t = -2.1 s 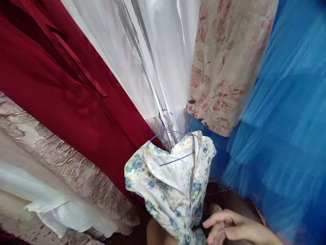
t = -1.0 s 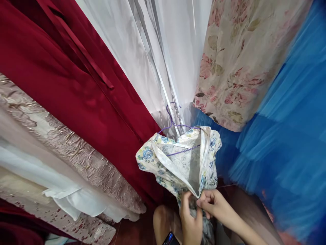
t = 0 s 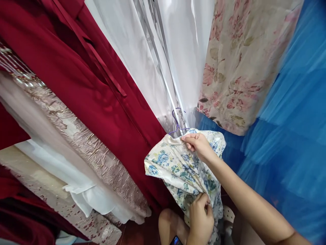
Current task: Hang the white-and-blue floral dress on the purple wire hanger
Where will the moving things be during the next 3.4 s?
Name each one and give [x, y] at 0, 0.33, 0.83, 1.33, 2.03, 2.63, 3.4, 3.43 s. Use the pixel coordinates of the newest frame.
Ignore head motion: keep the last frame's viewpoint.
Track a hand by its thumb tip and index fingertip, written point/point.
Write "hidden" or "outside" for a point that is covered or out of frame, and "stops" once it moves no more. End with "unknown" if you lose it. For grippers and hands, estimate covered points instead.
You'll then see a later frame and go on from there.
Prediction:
white-and-blue floral dress: [186, 174] [192, 177] [189, 166] [199, 160] [211, 193] [238, 201] [195, 168] [196, 168]
left hand: [208, 207]/[213, 207] [184, 167]/[182, 159] [174, 138]/[175, 139] unknown
right hand: [182, 137]/[183, 142] [186, 143]/[185, 146] [185, 149]/[187, 152] [192, 177]/[195, 181] [212, 206]/[204, 186] [240, 174]/[233, 174] [197, 139]/[195, 139] [197, 139]/[195, 139]

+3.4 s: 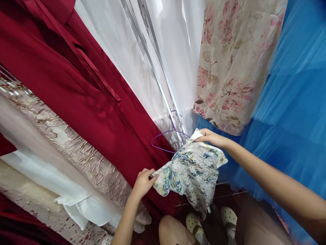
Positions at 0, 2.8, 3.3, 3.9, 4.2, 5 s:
white-and-blue floral dress: [195, 171] [194, 188] [191, 178] [188, 169] [196, 166] [195, 169]
purple wire hanger: [175, 138] [190, 138] [185, 134] stops
left hand: [158, 174]/[156, 177] [227, 135]/[235, 142] [177, 184]/[188, 179] [182, 198]/[178, 194] [202, 193]/[204, 195] [201, 189]/[205, 190]

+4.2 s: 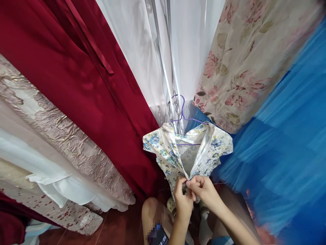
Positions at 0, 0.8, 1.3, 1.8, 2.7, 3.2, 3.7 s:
white-and-blue floral dress: [187, 158] [187, 161] [186, 158] [186, 151] [211, 174] [213, 201] [184, 175]
left hand: [189, 183]/[191, 185] [189, 179]/[193, 181] [184, 130]/[183, 134] unknown
right hand: [187, 182]/[193, 191] [186, 131]/[186, 137] [186, 136]/[188, 143] [190, 160]/[194, 167] [210, 168]/[203, 168] [230, 190]/[215, 175] [204, 158]/[198, 146]

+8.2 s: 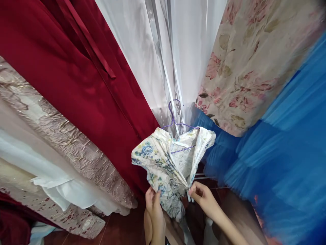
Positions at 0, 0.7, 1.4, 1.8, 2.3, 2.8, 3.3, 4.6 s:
white-and-blue floral dress: [172, 167] [184, 168] [180, 167] [181, 166] [186, 167] [182, 153] [197, 171] [229, 209]
left hand: [157, 192]/[153, 187] [193, 198]/[193, 197] [191, 202]/[192, 201] [197, 207]/[200, 207] [178, 141]/[180, 140] [134, 129]/[137, 132] [155, 158]/[157, 157] [191, 200]/[184, 211]
right hand: [189, 191]/[193, 196] [192, 198]/[195, 203] [183, 163]/[185, 168] [182, 137]/[182, 140] [182, 144]/[184, 148] [184, 162]/[186, 167] [194, 178]/[198, 185] [237, 165]/[234, 172]

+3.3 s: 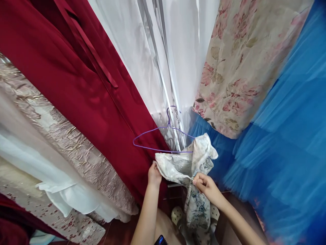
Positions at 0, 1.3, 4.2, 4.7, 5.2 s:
white-and-blue floral dress: [196, 174] [227, 210] hidden hidden [184, 181]
purple wire hanger: [168, 137] [168, 137] hidden hidden [183, 134]
left hand: [156, 162]/[158, 161] [191, 203]/[185, 214] unknown
right hand: [193, 181]/[197, 187] [233, 166]/[231, 173] unknown

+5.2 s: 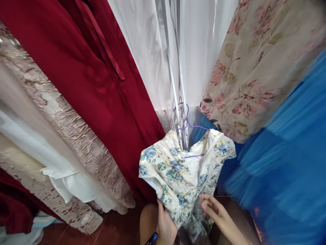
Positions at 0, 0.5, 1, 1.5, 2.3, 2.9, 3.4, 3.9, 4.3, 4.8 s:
white-and-blue floral dress: [184, 180] [181, 172] [193, 164] [192, 167] [195, 178] [192, 152] [209, 165] [212, 194] [220, 202] [194, 188]
left hand: [163, 194]/[173, 188] [174, 201]/[173, 192] [189, 203]/[188, 195] [200, 211]/[207, 211] [192, 139]/[193, 142] [147, 140]/[148, 140] [184, 161]/[186, 164] [207, 181]/[213, 183] [194, 194]/[191, 201] [147, 155]/[150, 150]
right hand: [203, 203]/[200, 200] [189, 191]/[190, 196] [190, 202]/[196, 212] [196, 153]/[201, 164] [196, 144]/[199, 150] [197, 167]/[203, 173] [205, 180]/[207, 179] [207, 198]/[199, 189] [235, 172]/[236, 176] [213, 161]/[207, 158]

